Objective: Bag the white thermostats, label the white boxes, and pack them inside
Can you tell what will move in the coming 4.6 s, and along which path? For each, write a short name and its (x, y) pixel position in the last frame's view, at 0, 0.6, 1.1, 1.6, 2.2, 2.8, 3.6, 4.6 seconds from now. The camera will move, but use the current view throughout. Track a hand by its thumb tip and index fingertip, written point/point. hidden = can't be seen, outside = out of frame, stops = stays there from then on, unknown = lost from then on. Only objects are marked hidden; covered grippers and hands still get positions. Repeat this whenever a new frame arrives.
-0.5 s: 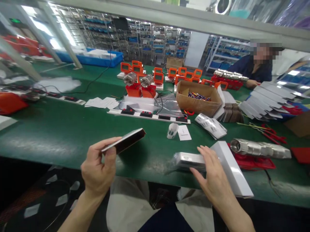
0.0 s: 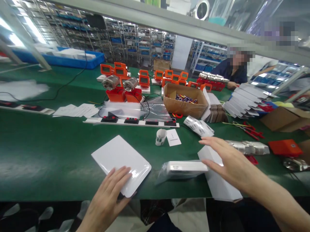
white cardboard box: (121, 164) (137, 142) stops
strip of barcode labels: (199, 127) (199, 127) (199, 127) (199, 122) (199, 114) (202, 115) (193, 110) (188, 115)
left hand: (128, 191)/(133, 176) (167, 137)/(168, 128) (188, 118)/(185, 117) unknown
right hand: (205, 154)/(200, 141) (218, 123)/(213, 122) (211, 121)/(206, 121) (207, 117)/(202, 113) (201, 117)/(198, 116) (206, 103)/(202, 97) (198, 111)/(198, 102) (195, 118)/(193, 109)

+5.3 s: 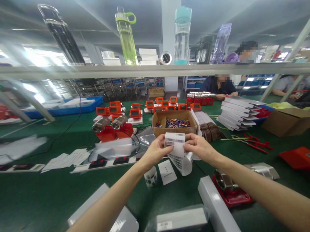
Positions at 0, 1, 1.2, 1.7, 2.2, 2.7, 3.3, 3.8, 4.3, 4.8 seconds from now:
strip of barcode labels: (178, 150) (182, 150) (182, 150) (181, 150) (182, 149) (183, 150) (184, 150) stops
left hand: (176, 147)/(173, 138) (180, 152)/(176, 142) (181, 153)/(178, 143) (181, 149)/(180, 142) (184, 150)/(182, 143) (184, 149)/(182, 144) (183, 149)/(182, 144) (185, 153)/(184, 144) (188, 149)/(188, 148) (188, 149)/(189, 148)
right hand: (183, 148)/(182, 140) (187, 149)/(185, 143) (187, 148)/(186, 142) (188, 151)/(186, 144) (188, 147)/(188, 142) (189, 148)/(190, 140) (192, 148)/(192, 141) (192, 145)/(193, 141) (189, 148)/(188, 147) (192, 146)/(191, 148)

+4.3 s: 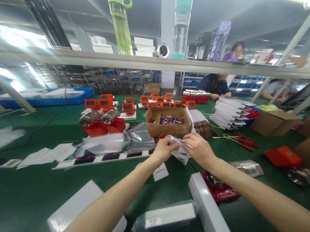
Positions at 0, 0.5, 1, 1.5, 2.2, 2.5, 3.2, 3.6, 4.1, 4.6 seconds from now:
white cardboard box: (85, 209) (85, 209) (85, 209) (85, 209) (85, 209) (85, 209) (85, 209) (85, 209) outside outside
small barcode label: hidden hidden hidden (191, 140) (171, 204) outside outside outside outside outside
left hand: (181, 146)/(181, 145) (181, 146)/(182, 146) (180, 145)/(181, 146) (179, 145)/(180, 145) outside outside outside outside outside outside
right hand: (182, 145)/(180, 144) (185, 143)/(184, 145) (184, 143)/(183, 145) (191, 139)/(190, 141) outside outside outside outside outside outside

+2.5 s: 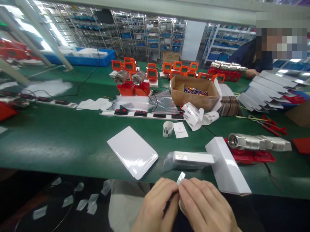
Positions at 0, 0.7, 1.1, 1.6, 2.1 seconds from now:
white cardboard box: (132, 152) (132, 152) (132, 152) (131, 153) (127, 168)
small barcode label: (181, 178) (167, 187) (168, 180) (160, 188) (141, 191)
left hand: (179, 196)/(187, 196) (165, 196)/(172, 200) (147, 186)/(151, 180) (131, 179)/(135, 171) (119, 201)/(123, 199)
right hand: (189, 199)/(178, 191) (172, 182)/(174, 191) (173, 177)/(176, 185) (166, 184)/(169, 192) (147, 188)/(149, 194)

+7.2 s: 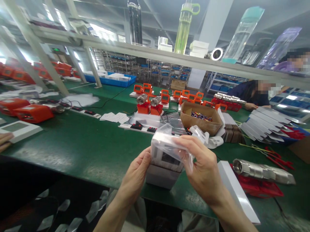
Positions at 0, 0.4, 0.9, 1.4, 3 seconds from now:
white cardboard box: (162, 175) (160, 176) (163, 175) (163, 178) (166, 168)
white thermostat in clear bag: (168, 149) (164, 154) (172, 153) (163, 157) (161, 149)
left hand: (150, 152)/(156, 145) (147, 152)/(154, 147) (149, 153)/(154, 148) (160, 159)/(150, 138) (155, 150)/(153, 139)
right hand: (181, 152)/(173, 143) (178, 155)/(171, 144) (185, 159)/(179, 147) (177, 160)/(171, 145) (181, 169)/(181, 163)

